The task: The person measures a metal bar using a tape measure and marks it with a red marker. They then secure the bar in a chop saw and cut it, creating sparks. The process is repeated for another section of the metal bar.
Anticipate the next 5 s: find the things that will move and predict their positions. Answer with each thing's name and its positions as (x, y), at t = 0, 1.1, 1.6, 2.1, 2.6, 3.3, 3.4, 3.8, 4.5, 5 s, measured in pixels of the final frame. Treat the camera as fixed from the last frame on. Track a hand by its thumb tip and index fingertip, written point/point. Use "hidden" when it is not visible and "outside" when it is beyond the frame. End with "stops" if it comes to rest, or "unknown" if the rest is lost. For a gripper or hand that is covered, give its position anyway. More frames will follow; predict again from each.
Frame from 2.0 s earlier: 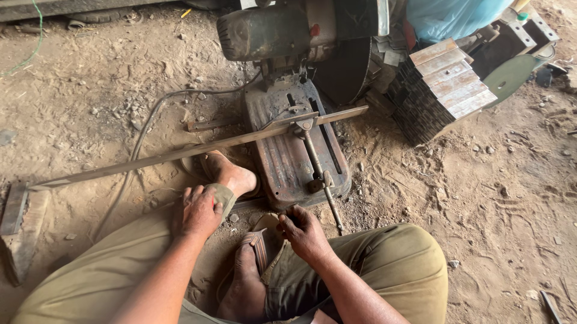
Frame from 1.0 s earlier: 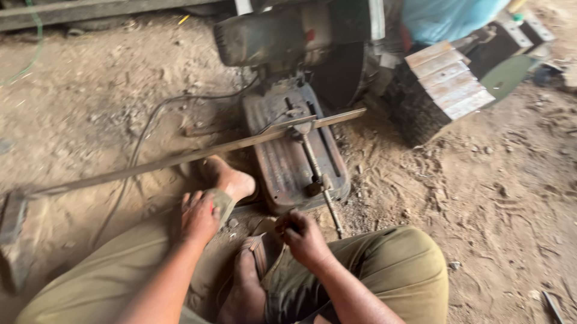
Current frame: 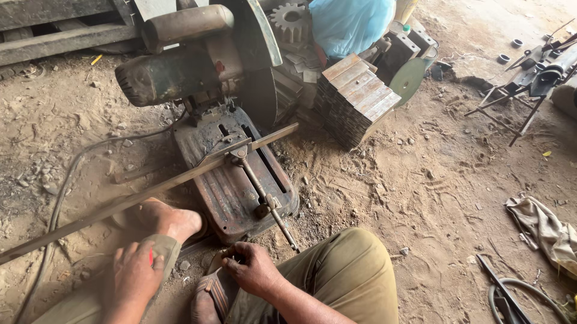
left hand: (161, 257)/(150, 242) (162, 258)/(150, 244) (160, 259)/(149, 244) (161, 258)/(148, 243) (161, 258)/(148, 243) (161, 258)/(150, 243) (161, 259)/(149, 244) (162, 258)/(150, 244) (223, 222)/(216, 206) (222, 225)/(213, 208)
right hand: (225, 261)/(225, 256) (224, 262)/(224, 257) (223, 250)/(224, 251) (219, 259)/(228, 259) (217, 266)/(228, 264) (221, 256)/(225, 264) (223, 254)/(227, 263) (224, 250)/(232, 258) (237, 248)/(240, 249) (257, 239)/(257, 245)

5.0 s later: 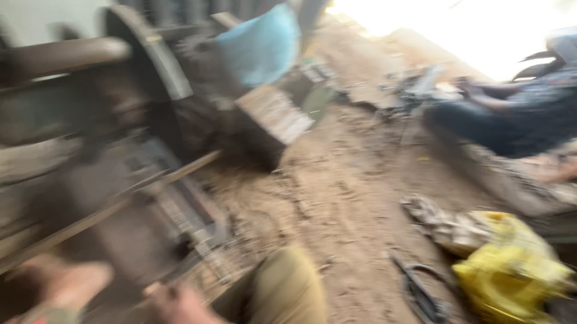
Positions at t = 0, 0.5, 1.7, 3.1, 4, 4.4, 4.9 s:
red tape measure: hidden outside (221, 213) (270, 165) stops
green chop saw: (104, 95) (104, 95) (104, 95) (102, 159) stops
left hand: (111, 290)/(93, 276) (131, 320)/(111, 308) outside (72, 205)/(58, 219) (79, 206)/(68, 216) (80, 213)/(65, 222) (84, 208)/(69, 211)
right hand: (160, 290)/(164, 296) (130, 316)/(132, 313) (231, 238)/(242, 213) (98, 171)/(84, 189) (92, 190)/(82, 201) (96, 186)/(84, 194) (91, 187)/(91, 200)

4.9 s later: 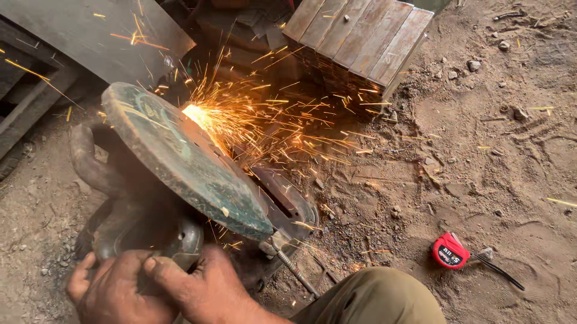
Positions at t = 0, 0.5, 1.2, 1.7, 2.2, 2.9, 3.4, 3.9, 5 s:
green chop saw: (171, 180) (167, 183) (180, 173) (181, 172) (183, 172) (185, 173) (187, 173) (185, 175) (181, 176)
left hand: (167, 261)/(155, 262) (165, 260)/(157, 261) (172, 252)/(164, 253) (174, 247)/(165, 254) (177, 245)/(167, 255) (174, 248)/(167, 252) (179, 248)/(169, 253) stops
right hand: (154, 263)/(170, 252) (154, 266)/(160, 270) (162, 258)/(164, 263) (164, 258)/(165, 264) (166, 258)/(169, 265) (170, 259)/(172, 264) (170, 258)/(171, 259) (169, 260)/(172, 264) (174, 262)/(176, 261)

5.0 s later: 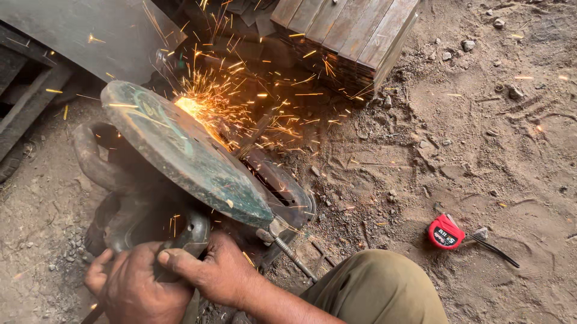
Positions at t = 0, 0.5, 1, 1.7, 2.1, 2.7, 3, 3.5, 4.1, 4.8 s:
green chop saw: (170, 171) (177, 207) (144, 236) (134, 250) (136, 244) (140, 241) (140, 241) (144, 238) (145, 234) (144, 239)
left hand: (176, 246)/(165, 250) (179, 268)/(155, 270) (186, 292)/(156, 302) (187, 296)/(160, 300) (192, 296)/(162, 297) (191, 290)/(167, 290) (191, 292)/(170, 292) (193, 290)/(169, 288) (194, 289)/(170, 286) (200, 291)/(172, 289)
right hand: (168, 259)/(171, 258) (179, 259)/(180, 263) (182, 275)/(183, 277) (182, 283)/(179, 285) (187, 275)/(183, 274) (186, 277)/(182, 272) (185, 278)/(184, 273) (191, 272)/(189, 270) (191, 268)/(193, 267) (192, 275)/(191, 273)

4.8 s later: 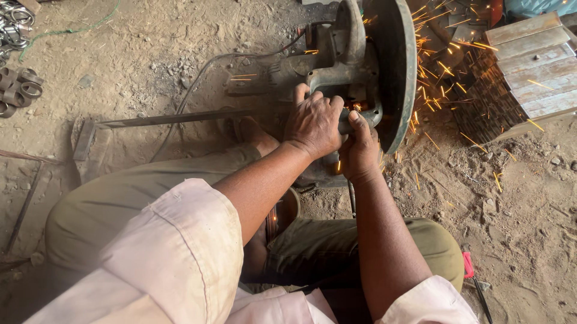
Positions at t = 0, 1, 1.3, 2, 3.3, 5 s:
green chop saw: (357, 70) (356, 70) (355, 72) (354, 73) (354, 76) (356, 7)
left hand: (344, 130)/(334, 114) (345, 130)/(334, 113) (344, 131)/(334, 116) (345, 133)/(333, 117) (345, 135)/(333, 120) (326, 23)/(315, 4)
right hand: (355, 115)/(344, 118) (355, 115)/(343, 118) (355, 116)/(344, 119) (354, 118)/(347, 124) (353, 120)/(346, 126) (399, 132)/(400, 130)

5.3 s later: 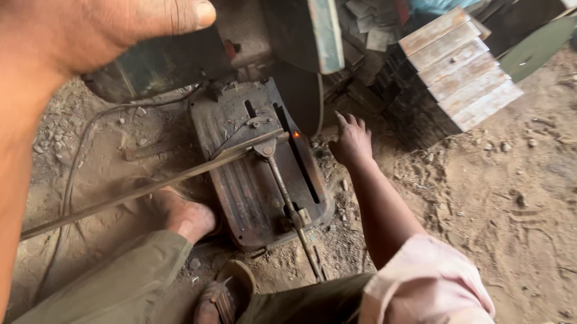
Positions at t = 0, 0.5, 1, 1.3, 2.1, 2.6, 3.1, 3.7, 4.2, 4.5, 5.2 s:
green chop saw: (242, 76) (237, 63) (231, 51) (219, 47) stops
short flat metal piece: (327, 133) (376, 140) (405, 165) stops
vise screw with handle: (307, 248) (307, 248) (307, 248) (318, 239) (304, 229) (303, 217) (295, 231) (310, 218) (316, 218) (315, 219) (308, 223)
right hand: (333, 144)/(337, 114) (377, 139)/(382, 130) (347, 228)/(347, 237) (339, 240)/(336, 249) (315, 213)/(313, 236) (315, 209)/(312, 224) (309, 223)/(317, 241) (322, 217)/(336, 233) (336, 222)/(342, 235) (329, 227)/(333, 235) (329, 242)/(332, 239)

